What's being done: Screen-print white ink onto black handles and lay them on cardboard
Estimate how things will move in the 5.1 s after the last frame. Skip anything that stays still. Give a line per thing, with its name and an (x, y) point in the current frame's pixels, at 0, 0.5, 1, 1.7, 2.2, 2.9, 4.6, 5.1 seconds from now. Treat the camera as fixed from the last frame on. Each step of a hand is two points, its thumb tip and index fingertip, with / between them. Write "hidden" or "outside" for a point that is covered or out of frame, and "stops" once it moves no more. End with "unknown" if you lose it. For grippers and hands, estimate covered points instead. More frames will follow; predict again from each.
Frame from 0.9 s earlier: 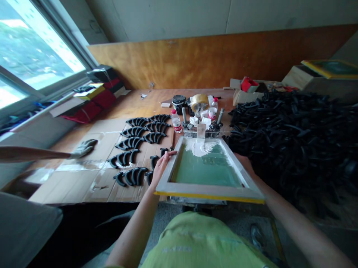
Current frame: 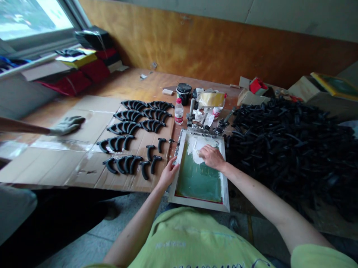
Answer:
yellow-edged screen printing frame: (200, 171) (200, 171) (212, 160) (206, 133) stops
small wooden squeegee: (200, 155) (202, 161) (209, 124) stops
black curved handle: hidden hidden hidden (187, 162) (136, 141) (140, 140) (129, 141) (125, 141)
black curved handle: (161, 144) (161, 144) (161, 144) (161, 144) (159, 143) (163, 130) stops
left hand: (178, 164)/(177, 158) (179, 164)/(178, 158) (174, 139)/(181, 141) (191, 169)/(189, 174) (139, 143)/(139, 148) (140, 142)/(139, 143) (108, 145)/(106, 147) (98, 145)/(96, 145)
right hand: (203, 155)/(202, 155) (203, 160)/(202, 160) (232, 131)/(231, 129) (193, 182)/(191, 177) (160, 150)/(157, 148) (161, 132)/(161, 130) (132, 144)/(131, 140) (123, 139)/(127, 134)

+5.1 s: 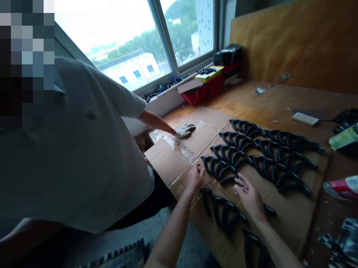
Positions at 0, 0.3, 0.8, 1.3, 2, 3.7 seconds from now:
black curved handle: (249, 246) (249, 246) (249, 246) (255, 263) (255, 252) (264, 195)
black curved handle: (269, 255) (269, 255) (269, 255) (269, 255) (269, 255) (254, 244)
left hand: (204, 169)/(201, 166) (201, 182)/(200, 179) outside/(251, 267) outside/(265, 265) (271, 239)/(268, 233) (245, 253)/(246, 253)
right hand: (236, 184)/(238, 173) (260, 193)/(258, 185) outside outside outside outside/(257, 262)

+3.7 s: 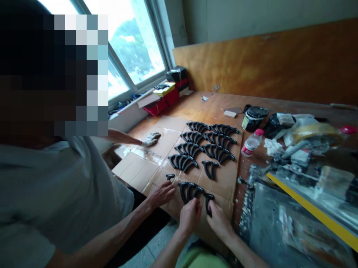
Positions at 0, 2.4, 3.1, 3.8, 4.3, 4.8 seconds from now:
black curved handle: (209, 203) (213, 169) (213, 169) (213, 169) hidden hidden
black curved handle: (197, 194) (219, 171) (220, 172) (220, 172) hidden hidden
black curved handle: (190, 191) (190, 191) (207, 194) (227, 174) (232, 181) (232, 181)
black curved handle: (182, 191) (181, 188) (194, 191) (200, 197) (205, 200) (205, 204)
left hand: (200, 208)/(201, 209) (166, 184)/(169, 187) (165, 182)/(167, 184) unknown
right hand: (214, 217)/(210, 212) (214, 184)/(214, 177) (205, 206)/(203, 203) (221, 182)/(224, 175) outside/(336, 262) outside

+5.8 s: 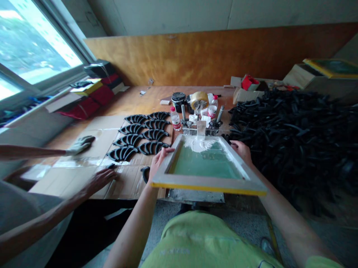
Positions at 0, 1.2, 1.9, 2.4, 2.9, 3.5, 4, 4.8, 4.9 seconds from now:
yellow-edged screen printing frame: (205, 162) (199, 173) (209, 139) (218, 140) (218, 140) (218, 140) (204, 164) (198, 173) (198, 173)
small wooden squeegee: (201, 129) (197, 156) (198, 125) (198, 125) (198, 125) (198, 125) (198, 125) (192, 159) (193, 158)
black curved handle: hidden hidden (198, 157) (182, 165) (162, 173) stops
left hand: (165, 149)/(174, 152) (177, 170)/(176, 164) (164, 135)/(171, 133) (182, 168)/(185, 175) (162, 174)/(158, 180) (166, 150)/(166, 154) (162, 148)/(172, 150) (176, 168)/(176, 164) (176, 168)/(176, 164)
right hand: (231, 144)/(227, 140) (202, 157)/(200, 158) (226, 139)/(226, 138) (194, 177)/(192, 174) (237, 168)/(230, 168) (206, 161)/(200, 159) (229, 140)/(226, 136) (203, 160)/(200, 162) (202, 159)/(200, 161)

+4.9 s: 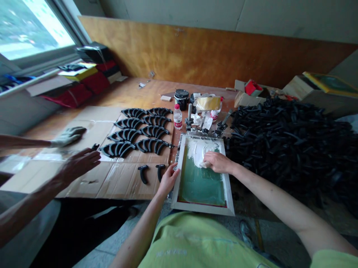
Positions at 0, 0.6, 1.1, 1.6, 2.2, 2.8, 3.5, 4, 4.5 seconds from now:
yellow-edged screen printing frame: (202, 176) (208, 178) (227, 141) (227, 141) (227, 141) (213, 171) (202, 179) (205, 178) (228, 144)
small wooden squeegee: (204, 162) (212, 135) (213, 131) (213, 131) (213, 131) (213, 131) (195, 165) (205, 158) (208, 127)
black curved handle: hidden hidden (208, 161) (135, 177) (138, 177) stops
black curved handle: hidden hidden hidden hidden (217, 161) hidden hidden hidden (133, 179)
left hand: (179, 169)/(178, 164) (178, 163)/(178, 159) (182, 146)/(184, 145) (139, 175)/(143, 184) (153, 163)/(154, 168) (174, 156)/(180, 154) (179, 172)/(177, 166) (180, 170)/(177, 164) (176, 136)/(180, 133)
right hand: (207, 162)/(204, 163) (208, 136)/(207, 125) (209, 164)/(209, 162) (243, 170)/(243, 168) (223, 165)/(218, 160) (233, 148)/(229, 143) (205, 162)/(203, 165) (203, 160)/(201, 157) (228, 145)/(227, 143)

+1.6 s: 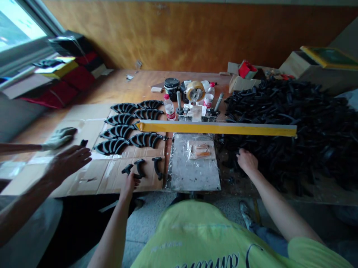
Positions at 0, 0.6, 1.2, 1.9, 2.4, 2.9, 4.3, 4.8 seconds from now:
yellow-edged screen printing frame: (213, 127) (213, 127) (203, 159) (196, 167) (199, 166) (216, 129) (215, 127) (197, 164)
small wooden squeegee: (197, 114) (197, 114) (197, 114) (182, 153) (192, 146) (196, 114) stops
black curved handle: hidden (209, 150) hidden hidden hidden (123, 175) stops
left hand: (135, 170)/(140, 177) (146, 157)/(149, 161) (162, 147)/(170, 145) (173, 163)/(172, 157) (173, 161)/(171, 155) (162, 126)/(167, 123) (151, 129)/(159, 133) (171, 158)/(172, 153)
right hand: (237, 155)/(238, 154) (217, 152)/(212, 148) (226, 135)/(223, 129) (198, 151)/(197, 154) (196, 149)/(194, 146) (221, 132)/(220, 130) (201, 152)/(196, 150) (217, 129)/(218, 119)

